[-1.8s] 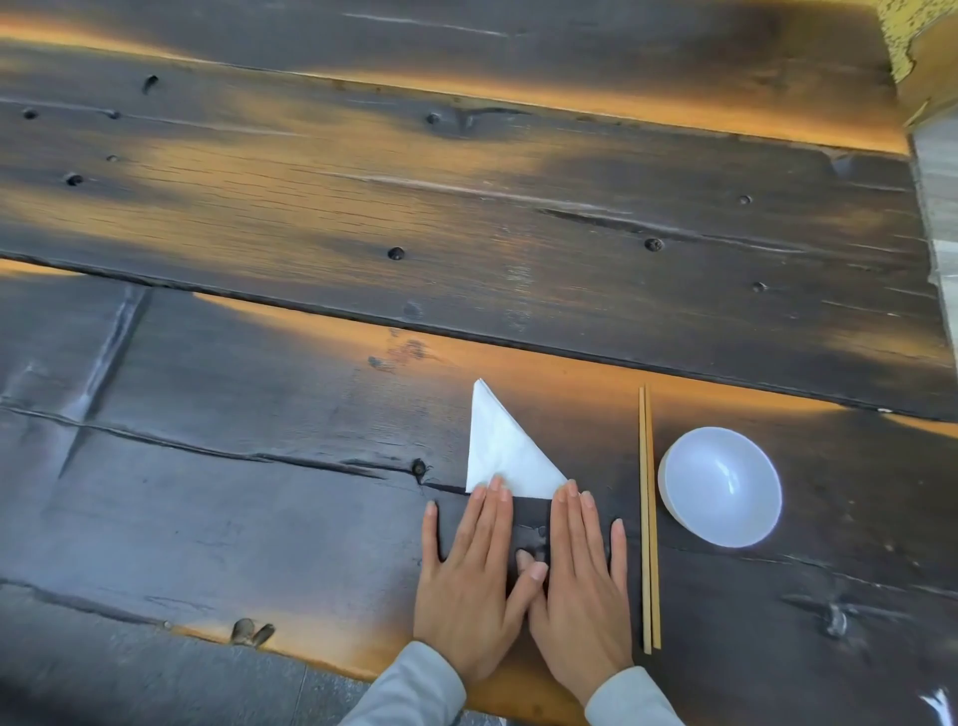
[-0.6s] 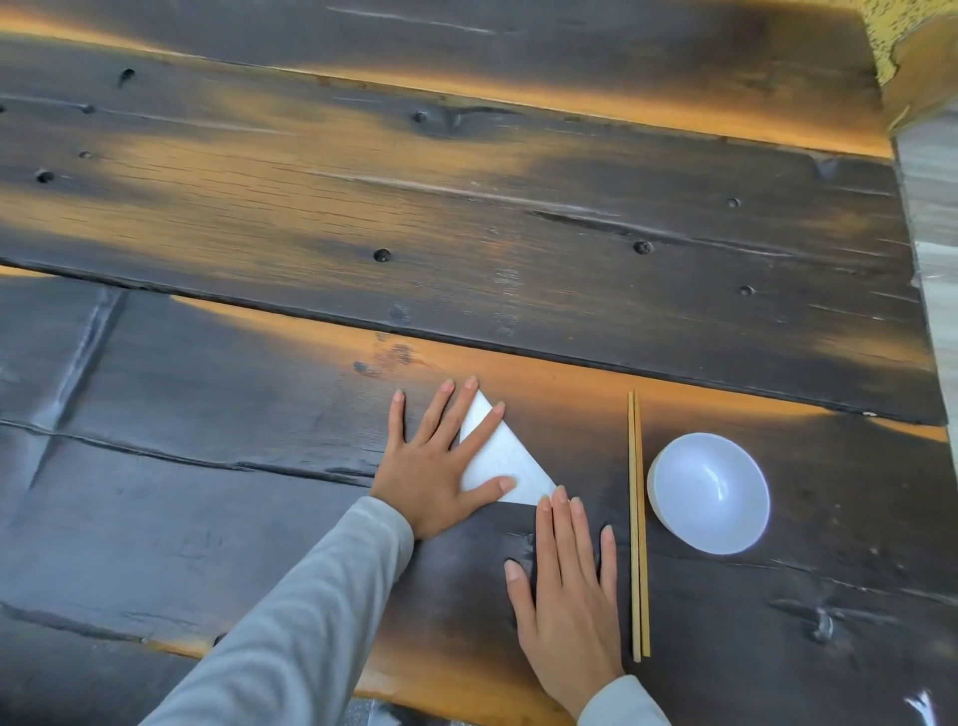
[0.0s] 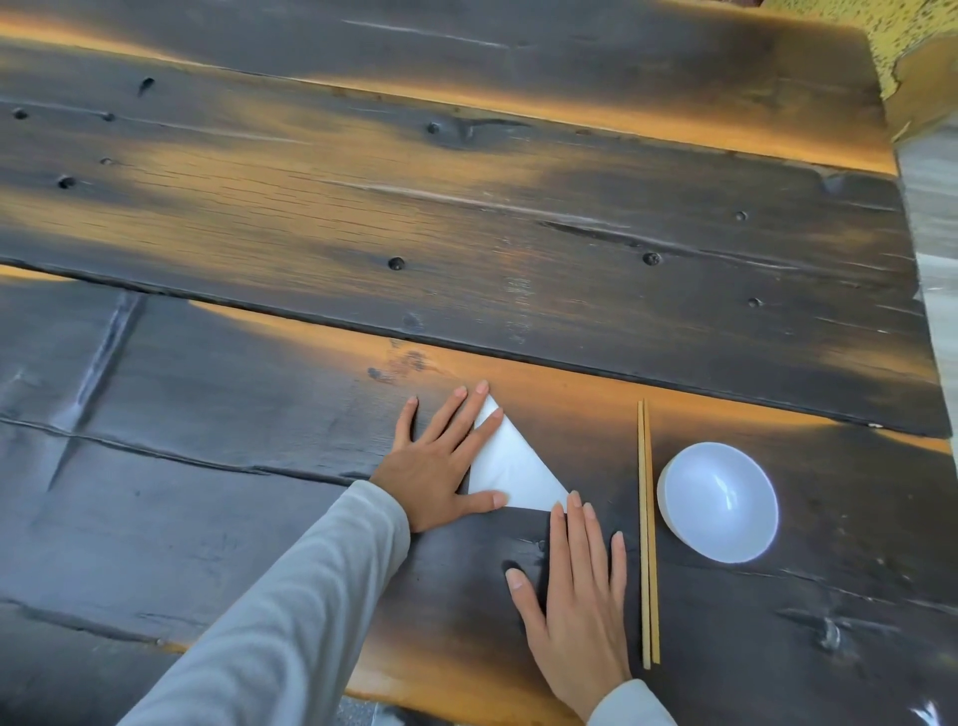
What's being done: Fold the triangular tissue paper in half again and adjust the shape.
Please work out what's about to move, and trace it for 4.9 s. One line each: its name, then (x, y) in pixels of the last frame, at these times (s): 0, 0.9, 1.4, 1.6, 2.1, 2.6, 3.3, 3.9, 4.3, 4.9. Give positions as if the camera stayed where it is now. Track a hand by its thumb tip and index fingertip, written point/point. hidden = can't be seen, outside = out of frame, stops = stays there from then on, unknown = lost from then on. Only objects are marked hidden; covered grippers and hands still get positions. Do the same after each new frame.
white triangular tissue paper: (510, 469) (510, 469) (510, 469) (510, 469) (501, 458) (512, 472) (519, 475) (526, 478) stops
left hand: (504, 492)/(496, 406) (497, 484)/(496, 411) (497, 497)/(487, 409) (498, 497)/(487, 409) (490, 520)/(501, 483) (506, 530)/(498, 488) (495, 508)/(500, 501) (504, 504)/(505, 489) (507, 499)/(506, 487) (491, 498)/(489, 486)
right hand: (515, 567)/(554, 510) (467, 535)/(507, 472) (499, 548)/(545, 487) (500, 545)/(543, 485) (526, 496)/(562, 474) (518, 504)/(547, 483) (500, 548)/(540, 461) (535, 497)/(535, 481) (540, 488)/(544, 484) (546, 472)/(548, 479)

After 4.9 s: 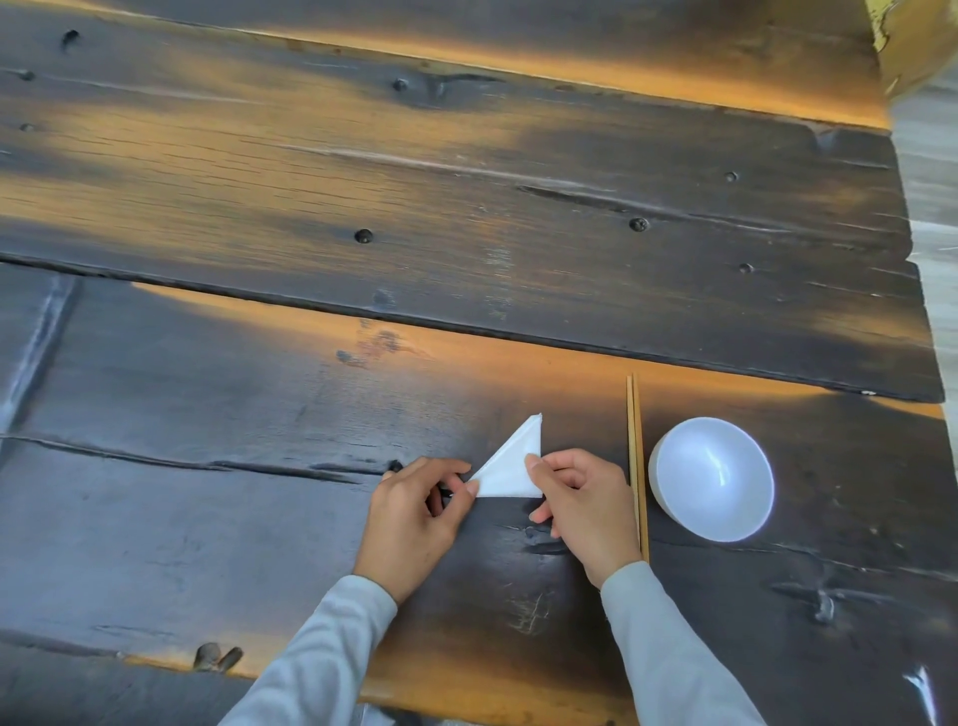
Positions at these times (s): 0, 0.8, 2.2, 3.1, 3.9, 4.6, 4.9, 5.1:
left hand: (473, 485)/(472, 473) (470, 485)/(469, 474) (478, 473)/(460, 480) (476, 473)/(461, 482) (491, 479)/(507, 421) (493, 489)/(507, 423) (479, 497)/(507, 420) (471, 497)/(513, 425)
right hand: (531, 455)/(534, 463) (529, 453)/(534, 464) (528, 452)/(535, 461) (528, 458)/(530, 429) (525, 459)/(533, 420) (485, 564)/(526, 492) (492, 563)/(533, 493) (493, 562)/(533, 493)

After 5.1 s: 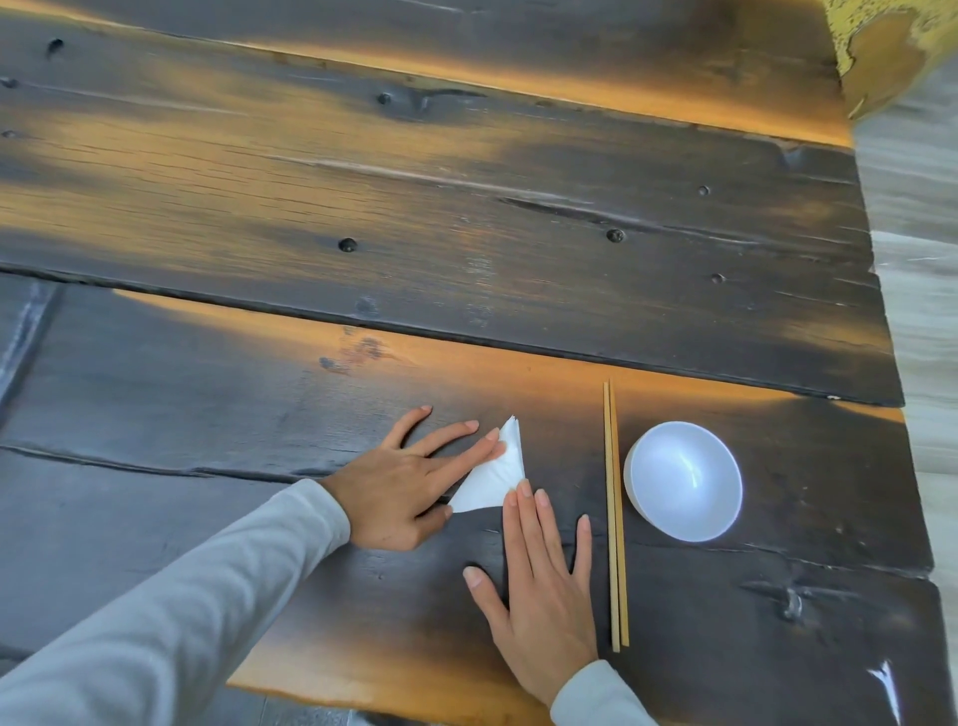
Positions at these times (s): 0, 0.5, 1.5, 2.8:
left hand: (451, 501)/(492, 430) (504, 573)/(488, 506) (478, 566)/(471, 505) (487, 580)/(481, 515)
right hand: (473, 565)/(512, 497) (480, 573)/(508, 503) (468, 508)/(502, 440) (496, 477)/(515, 418)

